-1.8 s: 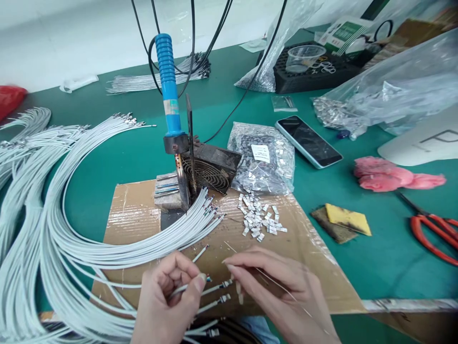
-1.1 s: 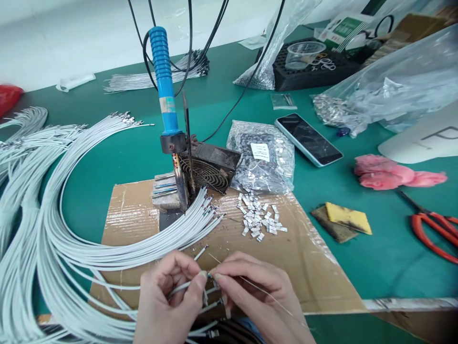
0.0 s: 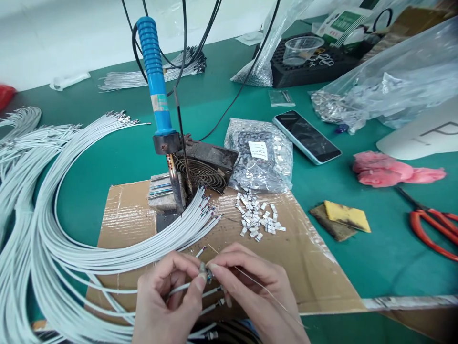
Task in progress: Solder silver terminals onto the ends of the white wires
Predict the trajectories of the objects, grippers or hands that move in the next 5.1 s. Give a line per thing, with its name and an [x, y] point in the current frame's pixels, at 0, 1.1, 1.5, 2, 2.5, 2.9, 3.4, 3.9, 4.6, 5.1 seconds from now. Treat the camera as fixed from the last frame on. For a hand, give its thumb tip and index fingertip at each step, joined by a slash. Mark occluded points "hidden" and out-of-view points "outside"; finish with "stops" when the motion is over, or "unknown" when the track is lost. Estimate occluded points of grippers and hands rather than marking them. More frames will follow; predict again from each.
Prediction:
white wire: [179, 289] [171, 267] [165, 248] [164, 239] [164, 236] stops
thin solder wire: [256, 282] [218, 254] [229, 256] [226, 247] [225, 240] stops
silver terminal: [209, 274] [200, 250] [189, 230] [188, 221] [188, 218] stops
left hand: [206, 276]/[200, 283] [196, 253]/[189, 260] [185, 234]/[181, 241] [183, 225]/[180, 233] [183, 223]/[179, 229] [180, 218]/[179, 224] [184, 221]/[177, 222] [183, 221]/[177, 223] [181, 221]/[178, 225] [178, 219]/[177, 224]
right hand: [209, 264]/[209, 276] [229, 246]/[226, 262] [210, 240]/[214, 259] [204, 231]/[212, 247] [201, 223]/[208, 240] [201, 222]/[208, 238] [200, 221]/[208, 238] [197, 220]/[206, 239] stops

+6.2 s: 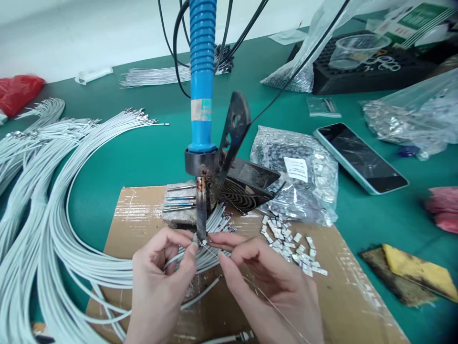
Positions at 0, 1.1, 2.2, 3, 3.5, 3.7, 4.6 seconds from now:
white wire: [175, 258] [176, 260] [177, 261] [176, 261] [176, 262] [177, 262] outside
thin solder wire: [259, 290] [260, 291] [260, 288] [258, 288] [256, 293] [258, 294] outside
silver terminal: [205, 243] [204, 243] [205, 244] [205, 244] [203, 245] [203, 245] [247, 343]
left hand: [192, 242]/[193, 254] [193, 243]/[194, 254] [197, 245]/[197, 258] [195, 244]/[196, 257] [195, 246]/[197, 256] [195, 244]/[196, 256] [195, 305]/[199, 296]
right hand: [220, 252]/[226, 277] [219, 252]/[225, 276] [218, 250]/[225, 274] [216, 252]/[221, 273] [215, 252]/[218, 275] [217, 252]/[219, 273] [324, 279]/[302, 280]

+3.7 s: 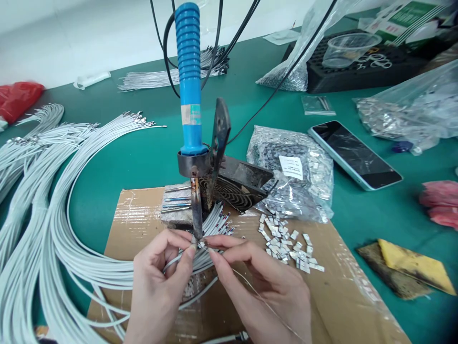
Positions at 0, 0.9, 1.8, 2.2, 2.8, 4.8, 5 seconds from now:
white wire: [172, 261] outside stops
white wire: [198, 297] [200, 298] [200, 333] outside outside outside outside
thin solder wire: [253, 290] outside outside outside outside outside outside
silver terminal: [201, 245] outside stops
left hand: [193, 244]/[194, 255] [195, 305]/[199, 296] [215, 319]/[215, 333] [217, 320]/[217, 333] [217, 324]/outside unknown
right hand: [214, 251]/[216, 272] [319, 275]/[298, 277] [260, 285]/[252, 280] [231, 324]/[219, 319] [229, 329]/[219, 324] [224, 326]/[213, 332] [234, 328]/[221, 333]

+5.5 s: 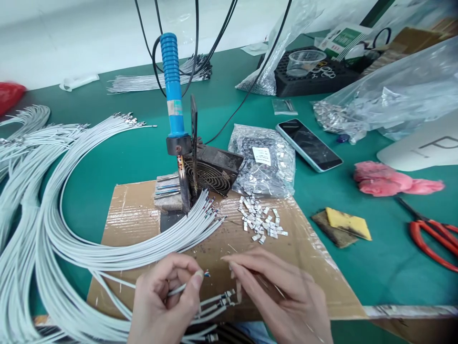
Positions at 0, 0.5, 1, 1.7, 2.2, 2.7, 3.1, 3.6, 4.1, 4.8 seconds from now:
white wire: [179, 289] [180, 285] [180, 283] [180, 281] [181, 280] [182, 278] [183, 276] [183, 276] [183, 275] [175, 256]
thin solder wire: [270, 284] [261, 282] [259, 280] [257, 277] [258, 276] [260, 280] [257, 280] [259, 270] [257, 270] [224, 249]
silver terminal: hidden [214, 273] [214, 275] [213, 274] [214, 273] [211, 270] [212, 269] [213, 263] [212, 266] [201, 241]
left hand: [203, 274]/[200, 281] [202, 267]/[200, 279] [201, 263]/[200, 280] [206, 266]/[200, 279] [200, 262]/[199, 280] [210, 265]/[200, 275] [209, 266]/[201, 274] [212, 268]/[204, 270] [209, 268]/[204, 272] [195, 244]/[191, 250]
right hand: [231, 264]/[222, 267] [215, 268]/[208, 272] [211, 270]/[210, 279] [214, 267]/[211, 276] [213, 265]/[212, 275] [217, 268]/[211, 271] [216, 264]/[201, 262] [214, 256]/[214, 264] [212, 258]/[211, 267] [230, 239]/[228, 254]

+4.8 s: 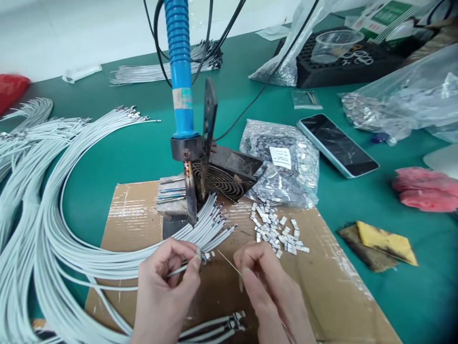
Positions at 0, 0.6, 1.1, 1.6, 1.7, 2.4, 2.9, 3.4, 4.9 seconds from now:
white wire: [177, 271] [173, 253] [171, 244] stops
thin solder wire: [235, 269] [244, 273] [247, 264] [247, 263] [247, 263] [245, 264] [245, 265] [245, 265] [242, 262]
silver terminal: [208, 255] [200, 236] [199, 228] stops
left hand: [201, 259]/[196, 266] [194, 238]/[190, 246] [189, 228]/[189, 237] [187, 225]/[187, 233] [186, 226]/[186, 233] [187, 228]/[187, 234] [188, 230]/[186, 234] [188, 229]/[188, 236] [186, 230]/[187, 238]
right hand: [243, 256]/[240, 275] [220, 247]/[226, 268] [215, 234]/[222, 254] [216, 235]/[222, 255] [215, 234]/[222, 255] [214, 233]/[221, 254] stops

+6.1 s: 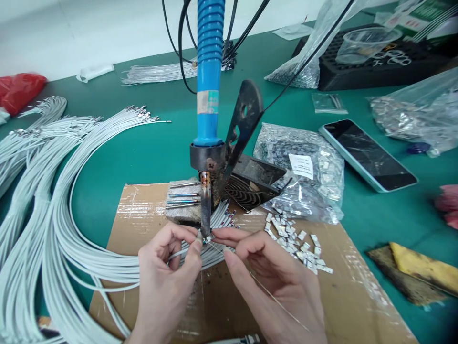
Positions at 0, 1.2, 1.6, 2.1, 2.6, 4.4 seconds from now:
white wire: [179, 253] [178, 253] [177, 254] [179, 255] [179, 254] [184, 288]
thin solder wire: [260, 285] [260, 284] [259, 284] [260, 285] [260, 282] [411, 297]
silver terminal: [208, 239] [208, 240] [208, 239] [209, 240] [209, 240] [221, 273]
left hand: [194, 238]/[197, 248] [194, 238]/[196, 249] [195, 239]/[198, 249] [195, 239]/[197, 251] [196, 238]/[199, 250] [203, 271]/[205, 289]
right hand: [225, 245]/[230, 269] [224, 246]/[230, 268] [224, 246]/[229, 269] [223, 245]/[230, 268] [223, 245]/[229, 267] outside/[371, 269]

